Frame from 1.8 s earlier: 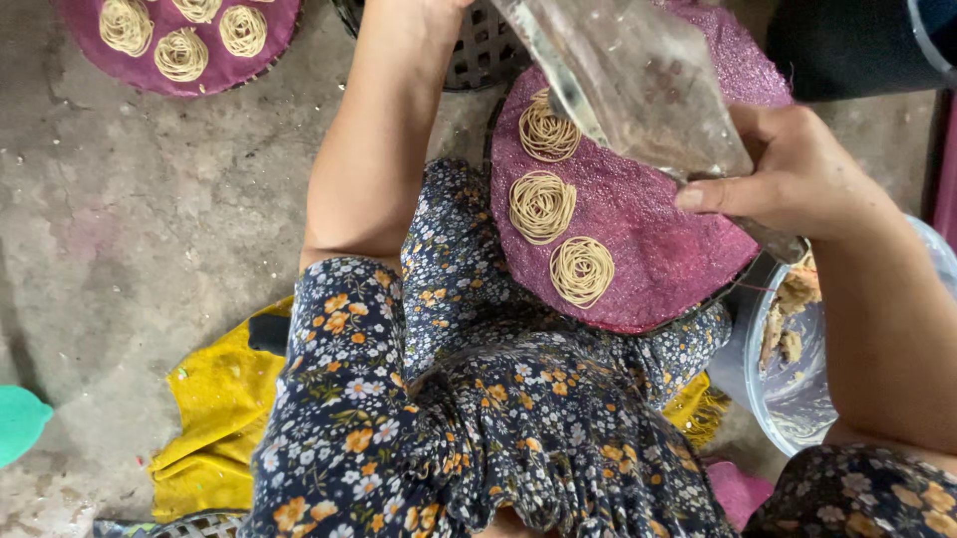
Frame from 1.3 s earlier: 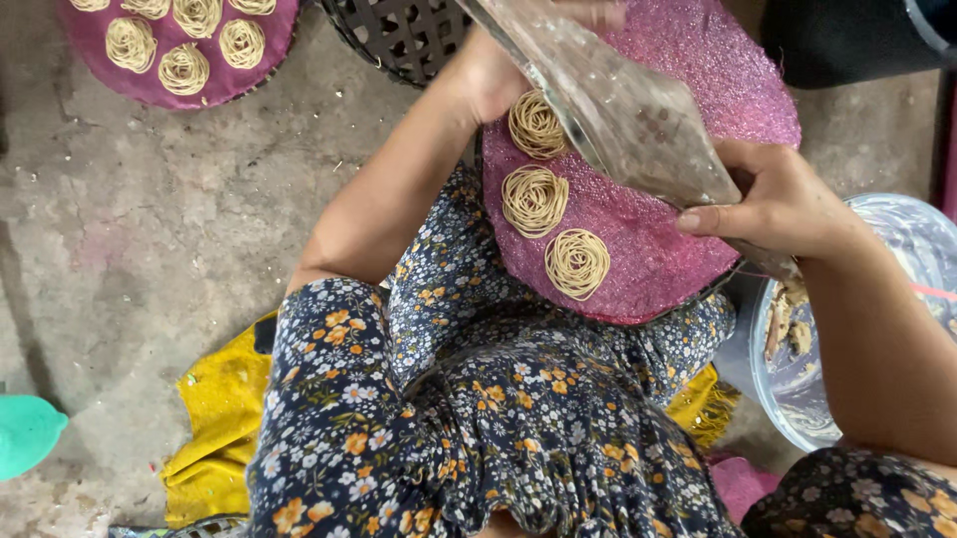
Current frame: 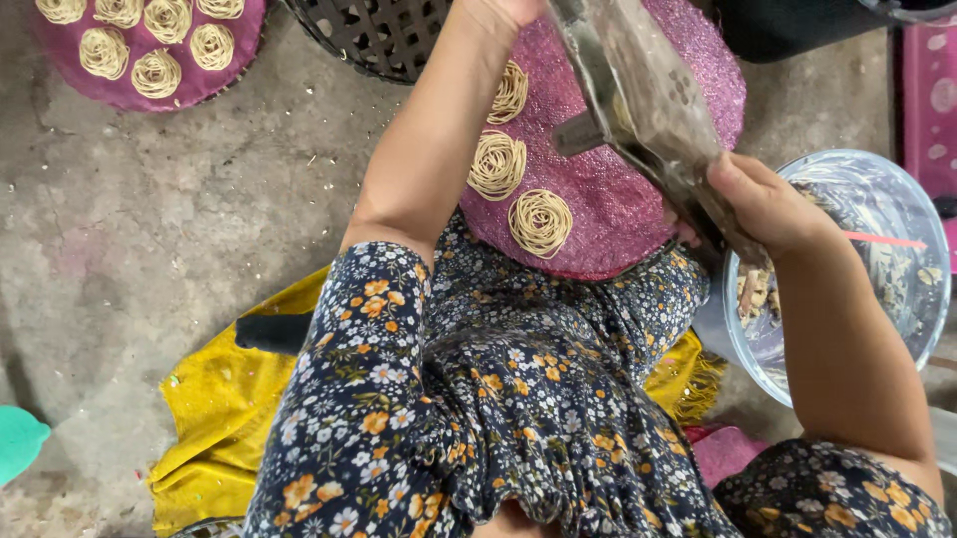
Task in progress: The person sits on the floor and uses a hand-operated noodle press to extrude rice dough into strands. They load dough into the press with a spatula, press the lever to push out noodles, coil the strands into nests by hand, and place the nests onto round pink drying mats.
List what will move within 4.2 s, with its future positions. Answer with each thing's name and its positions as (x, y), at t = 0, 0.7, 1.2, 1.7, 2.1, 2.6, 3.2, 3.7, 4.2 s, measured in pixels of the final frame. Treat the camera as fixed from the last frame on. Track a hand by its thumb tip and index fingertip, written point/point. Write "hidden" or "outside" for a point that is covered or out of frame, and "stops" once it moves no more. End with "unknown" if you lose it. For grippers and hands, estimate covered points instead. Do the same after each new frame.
hand-operated noodle press: (646, 97) (639, 96) (635, 96) (648, 122) (659, 118) (717, 126) (728, 100) (765, 249) (677, 214)
right hand: (710, 161)/(669, 187) (706, 177)/(697, 191) (690, 174)/(693, 164) (701, 216)/(696, 200) (698, 200)/(701, 179) (734, 196)/(729, 188) (769, 114)/(786, 95) (786, 241)/(828, 203) (912, 296)/outside

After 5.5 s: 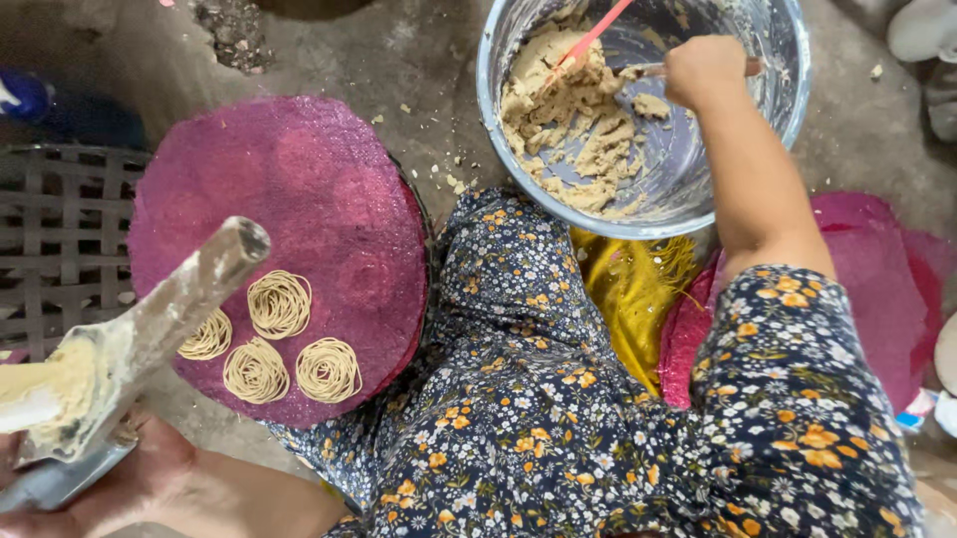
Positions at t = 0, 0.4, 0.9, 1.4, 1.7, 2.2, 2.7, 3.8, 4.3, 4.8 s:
hand-operated noodle press: (97, 374) (140, 332) (125, 350) (132, 368) (147, 369) (224, 256) (479, 150) (500, 154) (483, 156) (495, 167)
wooden-handled spatula: (650, 70) (579, 125) (682, 81) (605, 161) (579, 160) (699, 93) outside (557, 85) (599, 9) (520, 128)
left hand: (128, 383)/(5, 522) (134, 341)/(43, 468) (154, 375)/(30, 446) (8, 490)/(16, 425) (10, 513)/(20, 453) (271, 258)/(276, 186) (473, 143)/(456, 101) (485, 130)/(465, 105) (458, 130)/(449, 119) (488, 149)/(473, 127)
right hand: (680, 79)/(684, 73) (622, 123)/(621, 125) (711, 82)/(701, 88) (601, 161)/(615, 167) (578, 164)/(597, 171) (719, 122)/(699, 97) (734, 2)/outside (586, 100)/(658, 46) (692, 69)/(668, 41) (563, 119)/(555, 110)

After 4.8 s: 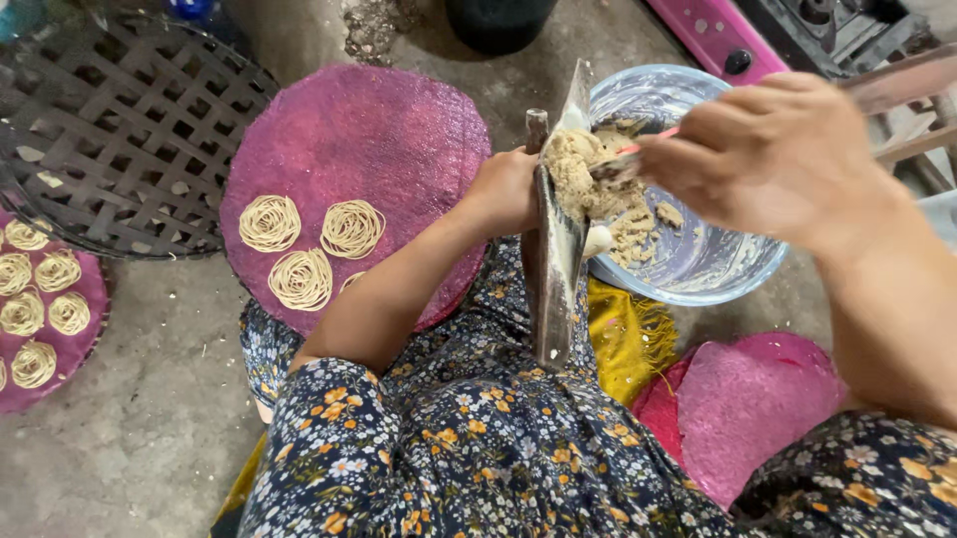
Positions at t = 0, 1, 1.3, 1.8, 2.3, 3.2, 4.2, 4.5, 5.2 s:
hand-operated noodle press: (559, 209) (541, 192) (547, 178) (562, 181) (564, 166) (527, 163) (442, 202) (372, 255) (161, 416)
wooden-handled spatula: (636, 160) (644, 145) (604, 118) (653, 129) (645, 135) (662, 173) hidden hidden hidden
left hand: (561, 193)/(552, 175) (534, 177)/(528, 161) (571, 176)/(574, 148) (561, 172)/(542, 152) (562, 160)/(552, 140) (522, 132)/(547, 147) (357, 170)/(369, 147) unknown
right hand: (668, 163)/(667, 154) (683, 142)/(686, 135) (647, 177)/(651, 166) (684, 176)/(705, 163) (651, 168)/(669, 158) (668, 199)/(678, 191) (641, 249)/(645, 228) (496, 303)/(487, 293) (508, 291)/(520, 284)

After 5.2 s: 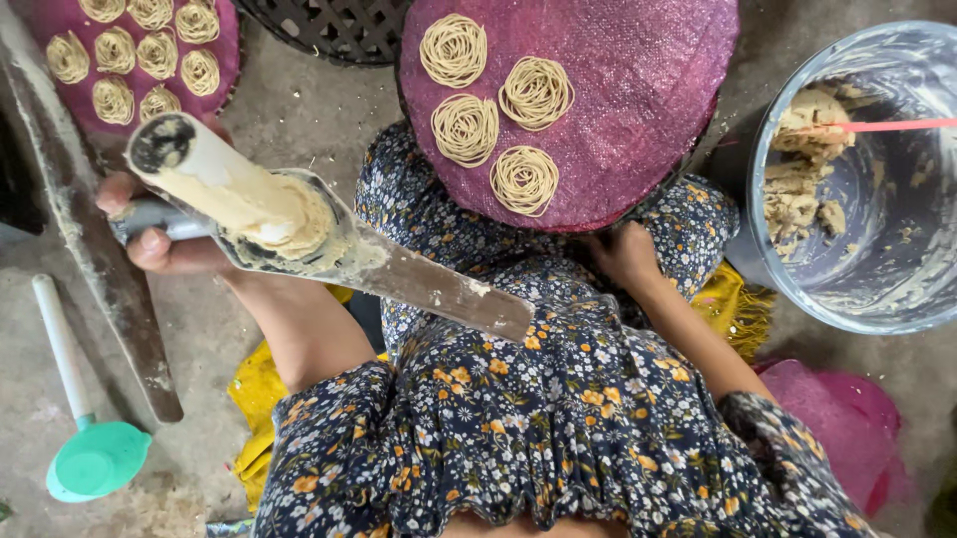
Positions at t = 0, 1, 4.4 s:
hand-operated noodle press: (284, 224) (636, 61) (741, 182)
left hand: (157, 231)/(111, 198) (565, 108)/outside (636, 26)/(662, 54)
right hand: (592, 235)/(607, 233) (776, 122)/(668, 42) (806, 308)/(760, 215)

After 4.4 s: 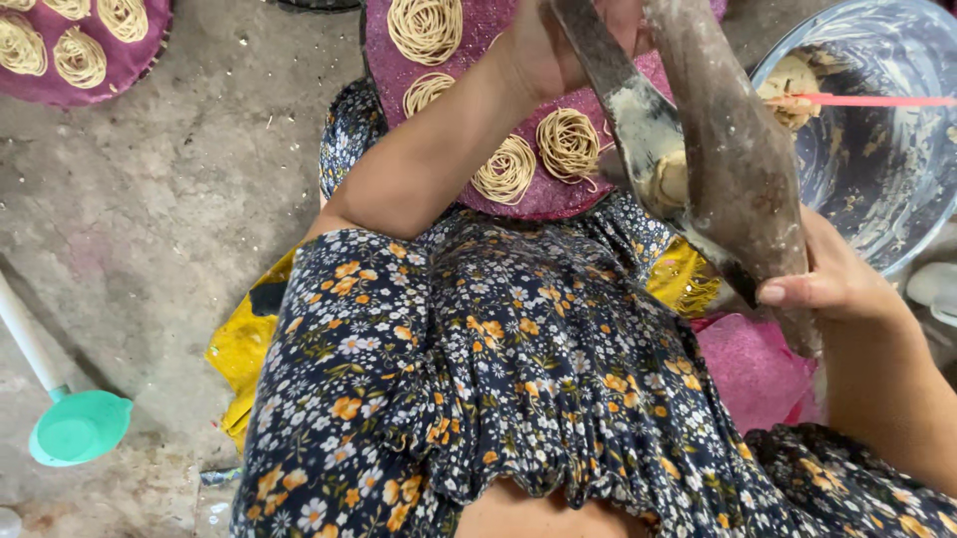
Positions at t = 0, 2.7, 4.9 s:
hand-operated noodle press: (718, 164) (676, 138) (648, 3)
left hand: outside/(651, 16) outside unknown
right hand: (763, 294)/(732, 195) (721, 260)/(711, 215) (720, 105)/(698, 93)

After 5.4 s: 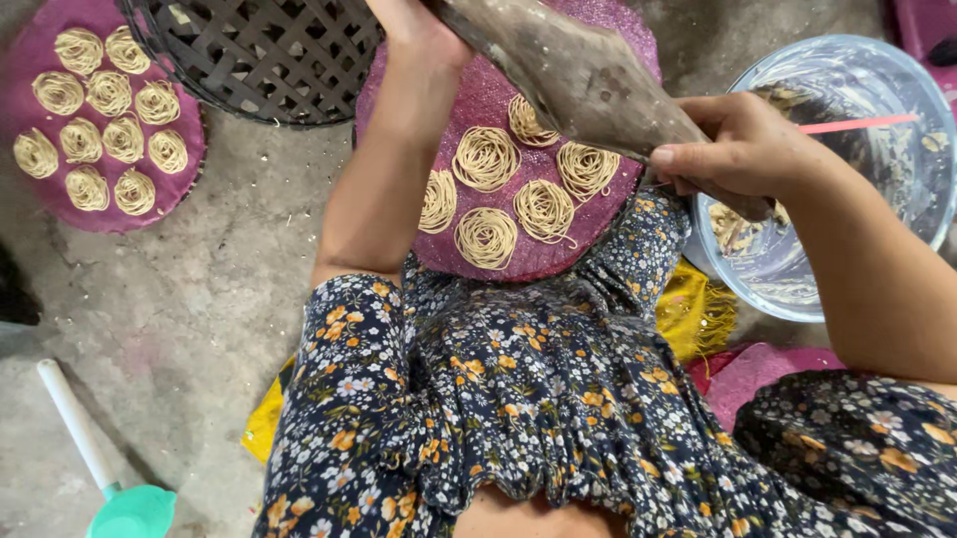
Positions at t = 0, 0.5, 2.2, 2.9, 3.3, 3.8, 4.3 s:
hand-operated noodle press: (591, 82) (604, 97) (647, 79) (663, 103) (674, 87) (736, 75) (639, 65)
right hand: (661, 160)/(649, 126) (674, 179)/(657, 139) (718, 148)/(705, 149) (729, 179)/(726, 168) (724, 170)/(722, 145) (758, 143)/(743, 133) (669, 137)/(656, 123)

